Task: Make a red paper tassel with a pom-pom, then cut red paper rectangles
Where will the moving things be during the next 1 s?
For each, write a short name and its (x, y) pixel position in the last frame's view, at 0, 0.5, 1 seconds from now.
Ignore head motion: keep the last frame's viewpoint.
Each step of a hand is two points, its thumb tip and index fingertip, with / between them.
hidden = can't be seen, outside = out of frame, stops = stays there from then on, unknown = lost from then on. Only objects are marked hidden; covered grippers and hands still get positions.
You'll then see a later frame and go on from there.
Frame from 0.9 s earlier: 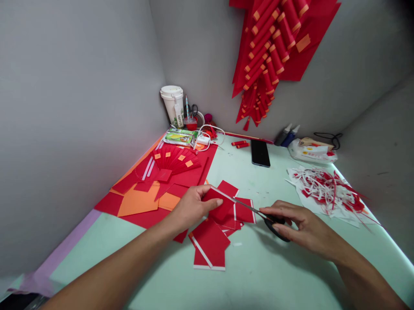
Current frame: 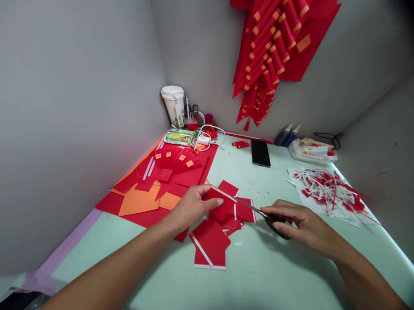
black-handled scissors: (265, 216) (269, 212) (267, 196)
left hand: (226, 201)/(224, 202) (226, 200)/(225, 197) (228, 212)/(235, 209)
right hand: (272, 223)/(256, 209) (275, 220)/(261, 206) (274, 205)/(269, 199)

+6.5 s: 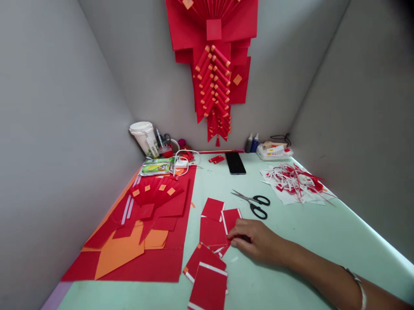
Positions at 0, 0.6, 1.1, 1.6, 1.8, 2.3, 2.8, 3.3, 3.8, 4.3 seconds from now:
black-handled scissors: (253, 202) (253, 202) (253, 202) (253, 202) (253, 202) (253, 202) (253, 202) (251, 204) (250, 205) (243, 210)
red paper rectangle with white tape: (212, 209) (212, 209) (212, 209) (216, 209) (217, 209) (214, 217) (205, 207) (200, 211) (197, 213) (203, 216)
right hand: (233, 242)/(229, 244) (233, 243)/(228, 245) (234, 245)/(229, 246) (234, 247)/(229, 246) (234, 247)/(229, 246) (234, 246)/(229, 246) (235, 243)/(230, 243) (261, 205)/(253, 200) (258, 211)/(250, 202) (249, 210)/(239, 202)

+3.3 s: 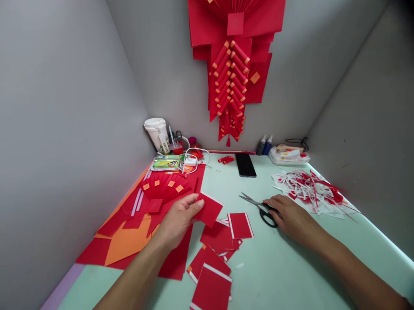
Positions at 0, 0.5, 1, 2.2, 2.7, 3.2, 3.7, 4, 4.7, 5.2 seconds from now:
black-handled scissors: (261, 208) (260, 209) (253, 214) (252, 223) (253, 224) (255, 224) (254, 223) (252, 222) (256, 213) (252, 229)
red paper rectangle with white tape: (208, 210) (204, 211) (211, 215) (208, 213) (208, 214) (209, 212) (214, 210) (218, 216) (221, 291) (214, 293)
left hand: (206, 200)/(212, 198) (205, 202)/(209, 198) (209, 206)/(211, 206) (208, 205)/(208, 204) (208, 205)/(209, 204) (209, 207)/(210, 204) (209, 217)/(224, 222) (217, 216)/(214, 203) (221, 281)/(242, 289) (227, 247)/(220, 218)
right hand: (271, 210)/(263, 204) (268, 216)/(259, 206) (259, 214)/(249, 205) (262, 231)/(247, 219) (263, 231)/(246, 219) (259, 234)/(244, 218) (259, 231)/(244, 219) (263, 232)/(243, 218) (260, 216)/(250, 208) (256, 232)/(244, 224)

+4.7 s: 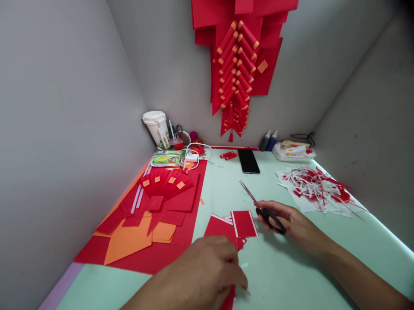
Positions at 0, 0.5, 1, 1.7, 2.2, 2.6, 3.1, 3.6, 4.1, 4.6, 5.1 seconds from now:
black-handled scissors: (263, 212) (258, 228) (262, 231) (262, 232) (262, 234) (264, 240) (263, 243) (263, 242) (263, 239) (263, 239) (264, 229)
red paper rectangle with white tape: (229, 299) (221, 303) stops
red paper rectangle with white tape: (220, 229) (220, 229) (223, 238) (213, 232) (212, 236) (211, 241) (210, 246) (211, 246) (212, 245) (211, 246) (213, 235)
left hand: (226, 284)/(249, 293) (232, 247)/(224, 216) (224, 238)/(214, 223) (224, 223)/(222, 220) (224, 225)/(225, 222) (224, 230)/(223, 232) (226, 237)/(226, 238) (225, 236)/(225, 237) (225, 236)/(222, 238) (224, 236)/(221, 239) (224, 227)/(221, 226)
right hand: (267, 215)/(255, 206) (262, 231)/(249, 223) (265, 234)/(254, 230) (272, 242)/(254, 230) (272, 244)/(254, 233) (277, 250)/(254, 239) (278, 256)/(253, 241) (278, 253)/(254, 242) (275, 249)/(254, 239) (274, 248)/(255, 239) (272, 239)/(256, 227)

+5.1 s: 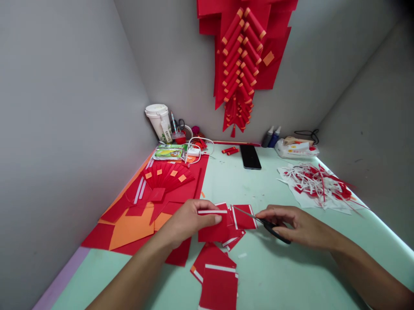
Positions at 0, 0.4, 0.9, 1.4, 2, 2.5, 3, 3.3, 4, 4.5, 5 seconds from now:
red paper rectangle with white tape: (213, 224) (208, 213) (207, 193) (207, 194) (212, 199) (224, 206) (214, 203) (213, 203) (214, 211) (215, 206) (215, 206)
left hand: (223, 217)/(220, 217) (214, 200)/(212, 198) (206, 188)/(204, 198) (215, 201)/(202, 202) (222, 206)/(218, 210) (213, 196)/(220, 208) (219, 203)/(220, 204) (217, 203)/(220, 205) (221, 206)/(220, 207) (220, 206)/(225, 208) (219, 207)/(225, 207)
right hand: (271, 231)/(255, 220) (271, 231)/(254, 221) (269, 238)/(249, 224) (267, 230)/(248, 213) (265, 227)/(248, 212) (267, 228)/(249, 214) (271, 230)/(252, 214) (273, 225)/(253, 209) stops

